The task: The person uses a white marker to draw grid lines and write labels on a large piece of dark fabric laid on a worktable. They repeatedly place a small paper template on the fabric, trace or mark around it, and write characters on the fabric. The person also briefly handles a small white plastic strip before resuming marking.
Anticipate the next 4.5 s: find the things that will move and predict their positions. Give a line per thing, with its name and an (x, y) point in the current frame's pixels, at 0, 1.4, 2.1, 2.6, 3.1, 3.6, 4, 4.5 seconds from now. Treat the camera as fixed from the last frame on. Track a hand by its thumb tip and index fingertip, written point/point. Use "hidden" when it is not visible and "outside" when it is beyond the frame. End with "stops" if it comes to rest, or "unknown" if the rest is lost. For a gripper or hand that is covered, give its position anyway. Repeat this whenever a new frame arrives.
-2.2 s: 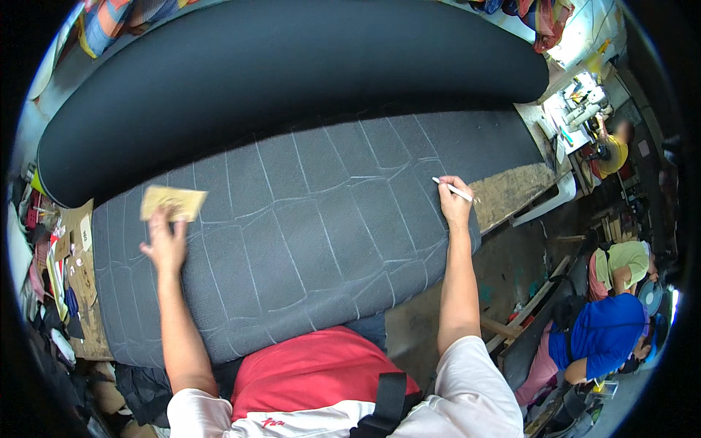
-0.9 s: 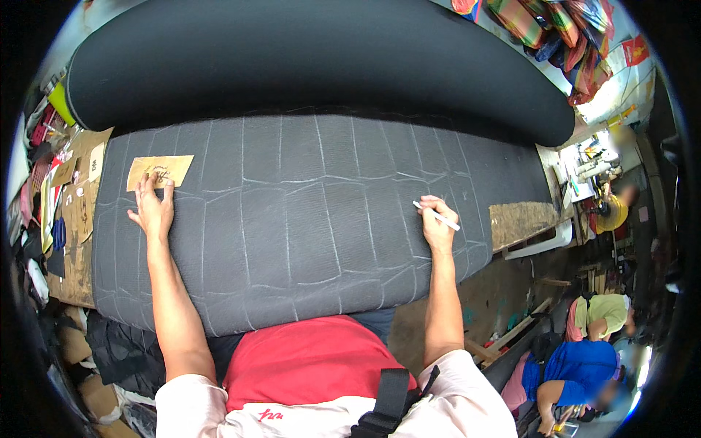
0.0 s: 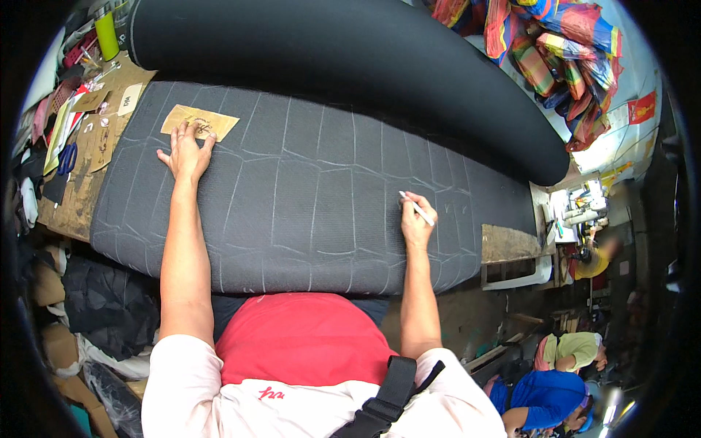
white marking pencil: (417, 209) (329, 188) (244, 183) (208, 179) (185, 165) (159, 153) (150, 161) (191, 91)
brown cardboard template: (199, 124) (136, 137) (138, 138) (137, 137) (128, 144) (110, 144) stops
left hand: (211, 138)/(196, 124) (150, 142)/(130, 137) (153, 142)/(135, 138) (140, 141)/(112, 141) (108, 150)/(87, 153) (95, 155)/(76, 166) stops
right hand: (402, 201)/(401, 197) (315, 180)/(314, 177) (234, 180)/(232, 174) (198, 177)/(197, 173) (171, 166)/(170, 163) (145, 158)/(144, 154) (139, 159)/(139, 156) (173, 100)/(178, 104)

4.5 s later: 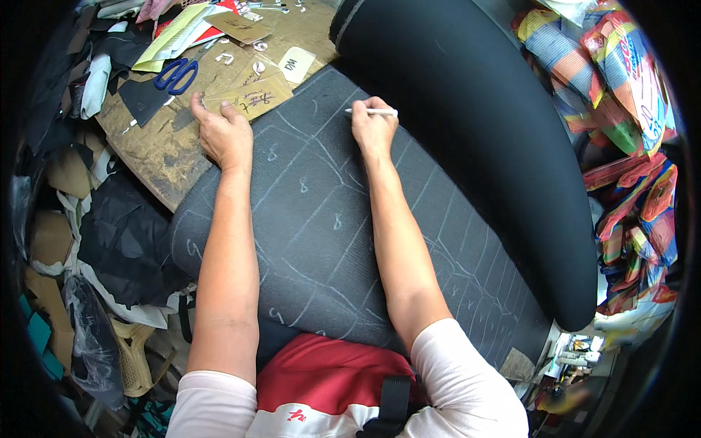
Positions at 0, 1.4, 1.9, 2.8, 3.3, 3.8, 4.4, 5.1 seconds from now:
white marking pencil: (375, 112) (467, 224) (490, 261) (517, 291) (523, 304) (514, 319) (503, 336) (479, 408)
brown cardboard template: (254, 99) (242, 95) (239, 90) (232, 87) (225, 83) (218, 123) (279, 117) (163, 235)
large roll of dark fabric: (411, 186) (411, 186) (411, 186) (411, 186) (411, 186) (411, 186) (412, 221) (388, 268)
left hand: (225, 101)/(194, 93) (212, 97)/(190, 86) (211, 93)/(189, 83) (201, 92)/(183, 82) (195, 88)/(173, 80) (186, 104)/(186, 98) (258, 108)/(232, 107) (140, 237)/(143, 235)
right hand: (350, 107)/(351, 112) (461, 218)/(455, 225) (485, 248)/(481, 253) (512, 281)/(507, 283) (518, 298)/(516, 301) (491, 371)/(492, 383) (507, 331)/(507, 337) (480, 395)/(479, 404)

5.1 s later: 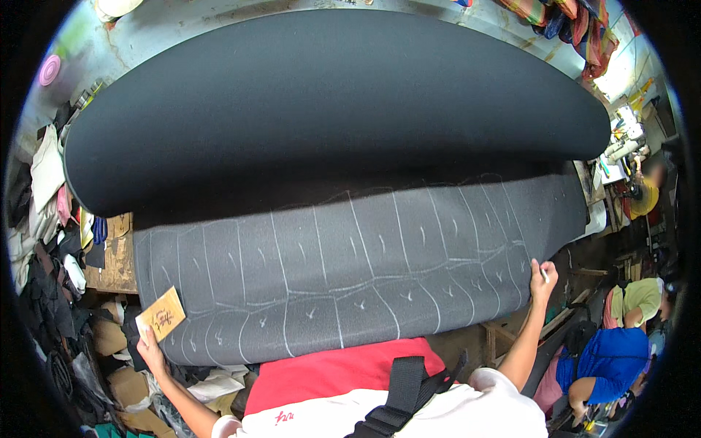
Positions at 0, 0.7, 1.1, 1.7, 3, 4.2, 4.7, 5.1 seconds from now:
white marking pencil: (544, 275) (578, 218) hidden hidden hidden hidden hidden hidden
brown cardboard template: (161, 315) (138, 318) (185, 359) hidden (136, 350) (96, 212) stops
large roll of dark fabric: (334, 214) (346, 218) (351, 195) (352, 156) (263, 159) stops
white paper template marked 5-6: hidden hidden hidden hidden hidden (134, 200) (145, 201) (157, 201)
left hand: (147, 325)/(152, 324) (124, 334)/(117, 332) (186, 369)/(191, 359) unknown
right hand: (534, 260)/(540, 270) (539, 219)/(575, 208) (575, 202)/(567, 207) (461, 246)/(451, 254) (467, 229)/(468, 233) (370, 359)/(351, 345) (170, 430)/(181, 435) outside

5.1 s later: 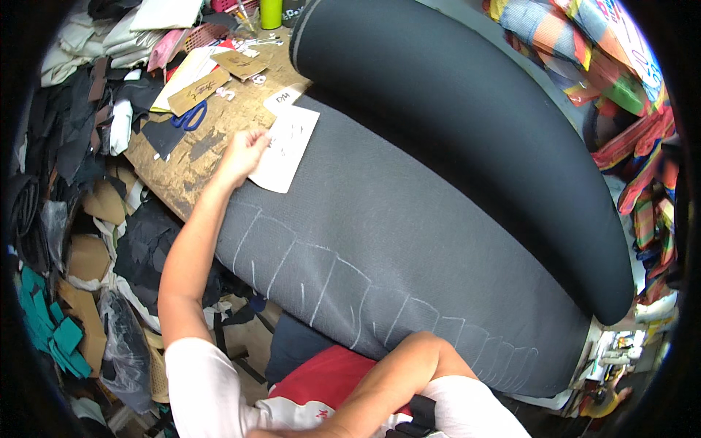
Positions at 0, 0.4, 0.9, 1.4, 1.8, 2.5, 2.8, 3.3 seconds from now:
white marking pencil: hidden (279, 297) (307, 170) (303, 170) (335, 169) (356, 179) (360, 188) (350, 193)
white paper template marked 5-6: (285, 148) (282, 148) (279, 163) (276, 158) stops
left hand: (269, 137)/(274, 138) (267, 152)/(270, 143) (267, 165)/(262, 146) (262, 157)/(261, 147) (307, 164)/(311, 148) (350, 156)/(349, 132) (365, 177)/(365, 159) (353, 179)/(354, 160)
right hand: outside (258, 297)/(246, 286) (276, 184)/(299, 148) (272, 182)/(298, 146) (349, 145)/(322, 158) (365, 172)/(374, 157) (371, 168)/(374, 156) (363, 171)/(356, 174)

